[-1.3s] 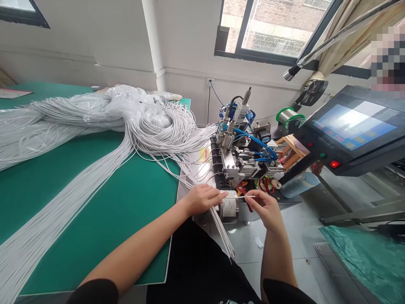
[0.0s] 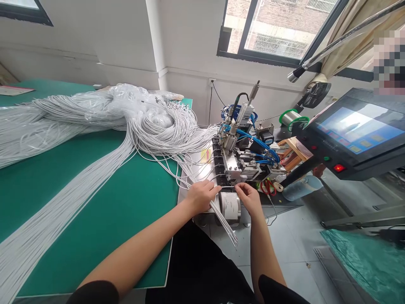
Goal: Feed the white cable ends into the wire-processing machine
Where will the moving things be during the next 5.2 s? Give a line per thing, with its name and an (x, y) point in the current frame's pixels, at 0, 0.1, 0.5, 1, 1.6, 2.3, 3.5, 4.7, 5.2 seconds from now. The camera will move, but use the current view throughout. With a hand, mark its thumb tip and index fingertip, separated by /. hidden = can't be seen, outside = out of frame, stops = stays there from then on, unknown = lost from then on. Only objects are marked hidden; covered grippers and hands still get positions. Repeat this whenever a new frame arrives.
white cable: (228, 187) (227, 187) (227, 186) (227, 188) (224, 177) (224, 177) (224, 177) (224, 177) hidden
white cable: hidden hidden hidden hidden hidden (239, 199) (228, 187) (226, 187) (222, 175)
left hand: (212, 193)/(219, 189) (212, 192)/(218, 188) (210, 190)/(217, 186) (211, 189)/(215, 187) (213, 187)/(219, 183) (225, 205)/(229, 197) (211, 189)/(221, 187) (209, 188)/(217, 187) (212, 185)/(219, 180)
right hand: (235, 186)/(235, 189) (235, 185)/(236, 189) (235, 185)/(237, 190) (235, 185)/(236, 191) (231, 221)/(231, 226) (249, 199)/(248, 199) (236, 187)/(236, 190) (236, 185)/(237, 192) (241, 203)/(239, 207)

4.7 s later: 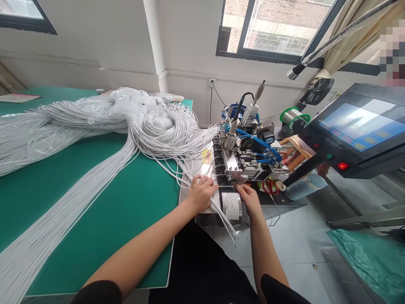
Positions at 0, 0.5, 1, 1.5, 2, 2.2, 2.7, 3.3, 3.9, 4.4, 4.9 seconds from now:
bunch of white cable ends: (221, 216) (223, 217) (222, 220) (222, 228) (224, 226) (225, 221) (225, 214) (225, 216) (226, 216) (225, 219) (222, 225)
white cable: (227, 187) (222, 176) (222, 176) (222, 176) (222, 176) (222, 176) (222, 176) (222, 176) (222, 176) hidden hidden
white cable: hidden hidden hidden (244, 205) (241, 198) (235, 193) (230, 188) (226, 186) (226, 186) (221, 176) (221, 176)
left hand: (210, 189)/(218, 188) (213, 186)/(220, 181) (213, 186)/(220, 183) (220, 202)/(228, 199) (223, 202)/(223, 200) (220, 196)/(218, 198) (210, 189)/(217, 188) (210, 190)/(217, 186) (211, 190)/(216, 187) (217, 188)/(219, 184) (219, 197)/(227, 196)
right hand: (237, 186)/(239, 193) (242, 204)/(240, 208) (235, 229)/(237, 233) (260, 205)/(260, 210) (257, 194)/(255, 195) (251, 189)/(249, 189) (242, 187)/(239, 187) (235, 185)/(237, 189) (238, 187)/(239, 194) (240, 220)/(238, 220) (247, 215)/(249, 219)

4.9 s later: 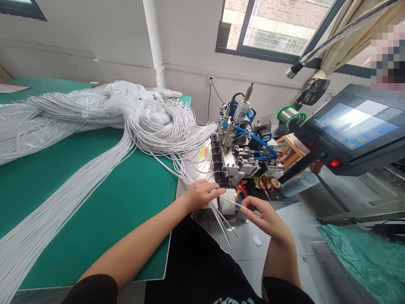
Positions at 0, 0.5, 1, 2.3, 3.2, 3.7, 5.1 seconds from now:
bunch of white cable ends: (219, 219) (221, 222) (221, 216) (222, 210) (220, 210) (220, 224) (223, 210)
white cable: (233, 203) (234, 194) (232, 189) (223, 182) (219, 171) stops
white cable: hidden hidden hidden hidden (225, 207) (239, 194) (224, 182)
left hand: (216, 192)/(224, 191) (221, 199)/(219, 196) (212, 191)/(221, 190) (207, 187)/(212, 185) (209, 184)/(217, 178) (221, 201)/(225, 194) (207, 189)/(214, 183)
right hand: (243, 209)/(245, 213) (248, 190)/(247, 188) (247, 186)/(242, 187) (234, 183)/(235, 188) (231, 214)/(231, 218) (252, 193)/(251, 193) (232, 181)/(234, 186)

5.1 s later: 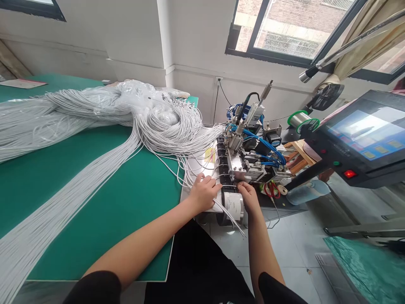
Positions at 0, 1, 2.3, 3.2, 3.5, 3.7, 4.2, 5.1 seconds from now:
bunch of white cable ends: (228, 215) (227, 217) (224, 228) stops
white cable: (230, 186) (225, 175) (225, 175) hidden hidden hidden hidden hidden
left hand: (212, 192)/(220, 186) (216, 190)/(224, 185) (227, 205)/(224, 199) (226, 202)/(218, 202) stops
right hand: (238, 185)/(240, 190) (246, 202)/(244, 205) (262, 198)/(254, 196) (263, 193)/(256, 190) (262, 193)/(254, 190) (262, 193)/(254, 191) (261, 194)/(253, 194) (259, 193)/(251, 194)

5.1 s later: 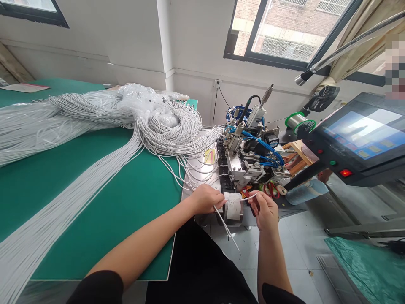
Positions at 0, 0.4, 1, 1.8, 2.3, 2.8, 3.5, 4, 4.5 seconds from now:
bunch of white cable ends: (225, 225) (225, 224) (226, 223) (228, 221) (228, 214) (227, 214) stops
white cable: (240, 199) (239, 198) (238, 198) (236, 194) (230, 188) (230, 189) (228, 186) (227, 184) (223, 178)
left hand: (225, 201)/(217, 202) (225, 200)/(218, 200) (225, 201)/(220, 199) (223, 196)/(226, 194) (218, 188)/(221, 186) (216, 188)/(222, 187) (212, 190)/(222, 184) stops
right hand: (258, 193)/(250, 194) (255, 192)/(247, 192) (255, 193)/(246, 192) (256, 192)/(251, 188) (248, 190)/(244, 188) (250, 188)/(245, 185) (239, 186)/(239, 188) (237, 184)/(240, 190) (246, 189)/(245, 194)

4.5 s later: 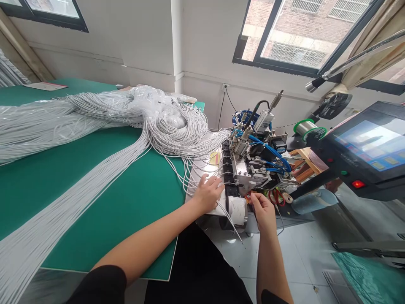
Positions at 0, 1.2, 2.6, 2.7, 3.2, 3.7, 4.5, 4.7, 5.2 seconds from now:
bunch of white cable ends: (228, 218) (237, 226) (237, 219) (236, 219) (236, 218) (236, 219) (233, 223) (234, 217) (231, 226)
white cable: hidden (230, 212) (246, 202) (247, 202) (245, 200) (245, 201) (244, 202) (243, 199) (239, 194)
left hand: (217, 193)/(224, 187) (227, 202)/(233, 198) (231, 204)/(228, 200) (230, 203)/(230, 198) (224, 198)/(229, 197) (223, 199)/(227, 198) (227, 202)/(228, 198) (223, 198)/(227, 197) (221, 195)/(230, 192)
right hand: (251, 195)/(250, 199) (230, 219)/(224, 214) (267, 199)/(263, 195) (267, 198)/(261, 194) (264, 198)/(258, 194) (264, 198)/(257, 195) (262, 197)/(256, 195) (261, 197)/(255, 194) (250, 193)/(246, 191)

